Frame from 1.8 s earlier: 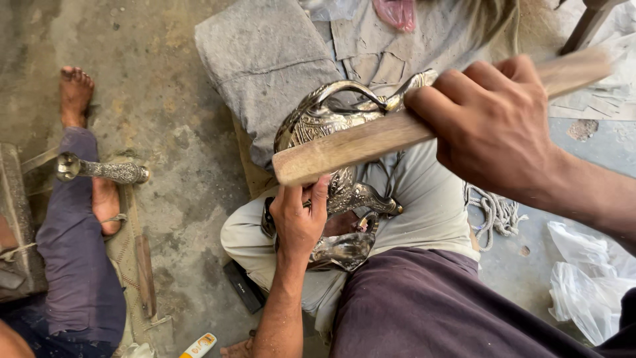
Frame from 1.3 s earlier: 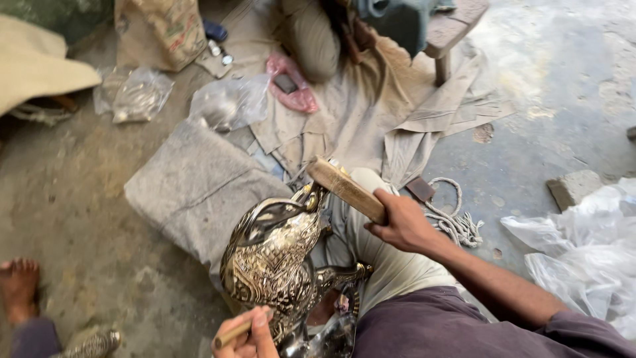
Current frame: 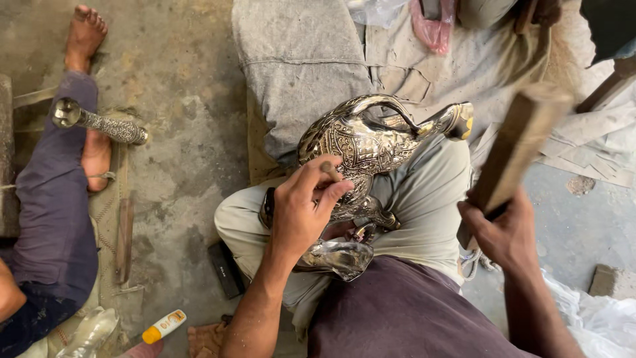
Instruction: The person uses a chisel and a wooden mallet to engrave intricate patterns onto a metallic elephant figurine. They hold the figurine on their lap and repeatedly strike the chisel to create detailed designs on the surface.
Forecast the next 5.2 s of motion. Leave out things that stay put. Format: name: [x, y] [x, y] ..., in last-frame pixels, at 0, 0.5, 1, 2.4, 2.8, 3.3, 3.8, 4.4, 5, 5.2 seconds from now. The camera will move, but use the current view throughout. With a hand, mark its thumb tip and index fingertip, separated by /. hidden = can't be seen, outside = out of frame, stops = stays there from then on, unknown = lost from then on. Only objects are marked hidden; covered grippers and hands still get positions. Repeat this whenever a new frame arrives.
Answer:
wooden mallet stick: [507, 167] [462, 160] [434, 161] [443, 140] [400, 141] [392, 150] [380, 149] [413, 124] [420, 151] [323, 158]
small metal chisel: [331, 173] [362, 169] hidden [350, 177] [350, 175] hidden hidden [314, 181] [316, 192] hidden
left hand: [351, 182]/[337, 156] [360, 187]/[368, 162] [358, 186]/[363, 161] [356, 190]/[355, 163] [356, 186]/[352, 168] [354, 186]/[344, 167] [352, 185]/[345, 166] [336, 185]/[324, 178] [334, 189]/[320, 182] [331, 191]/[321, 187]
right hand: [458, 206]/[478, 178] [451, 181]/[471, 162] [443, 172]/[445, 147] [419, 160]/[424, 143] [419, 156]/[425, 143] [413, 159]/[413, 143] [410, 156]/[416, 144] [403, 165]/[423, 151] [412, 157]/[424, 140] [387, 168]/[381, 146]

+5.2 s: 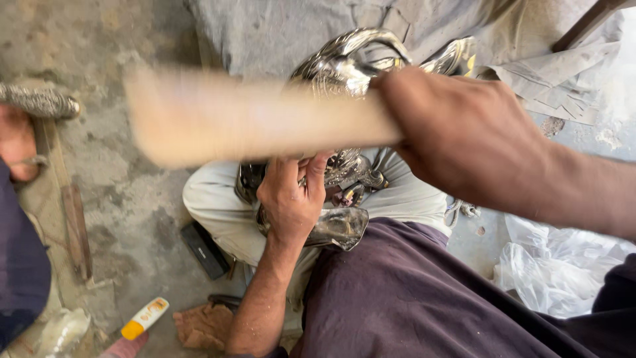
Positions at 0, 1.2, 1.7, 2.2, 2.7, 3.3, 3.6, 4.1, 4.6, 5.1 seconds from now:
wooden mallet stick: [318, 114] [353, 136] [413, 89] [409, 122] [349, 121] [337, 89] [333, 159] [431, 175] [426, 140] [490, 158]
small metal chisel: hidden hidden [311, 148] hidden hidden [304, 163] hidden hidden hidden [384, 148]
left hand: [326, 156]/[313, 153] [322, 155]/[311, 150] [329, 154]/[311, 136] [324, 157]/[315, 144] [324, 159]/[312, 145] [326, 158]/[309, 151] [319, 163]/[303, 151] [324, 162]/[316, 152] [344, 151]/[363, 137] [358, 146]/[391, 142]
right hand: [399, 121]/[394, 92] [419, 124]/[410, 111] [430, 105]/[453, 91] [403, 115]/[415, 102] [406, 126]/[422, 114] [414, 153]/[413, 82] [403, 147]/[389, 112] [430, 152]/[428, 143] [442, 161]/[462, 143] [422, 170]/[439, 163]

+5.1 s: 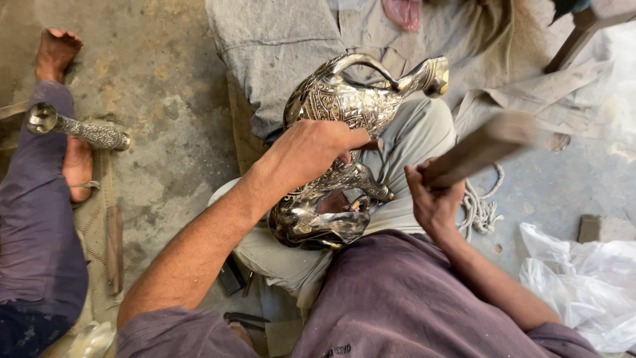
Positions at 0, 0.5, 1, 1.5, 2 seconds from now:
wooden mallet stick: [467, 157] [447, 117] [436, 146] [387, 152] [319, 152]
small metal chisel: [366, 145] [350, 142] [357, 149] hidden hidden
left hand: [345, 144]/[371, 140] [345, 152]/[351, 131] [338, 145]/[361, 140] [323, 152]/[316, 133] [315, 160]/[304, 150]
right hand: [408, 172]/[424, 165] [413, 173]/[444, 163] [391, 182]/[414, 175] [404, 159]/[424, 147] [379, 185]/[380, 133]

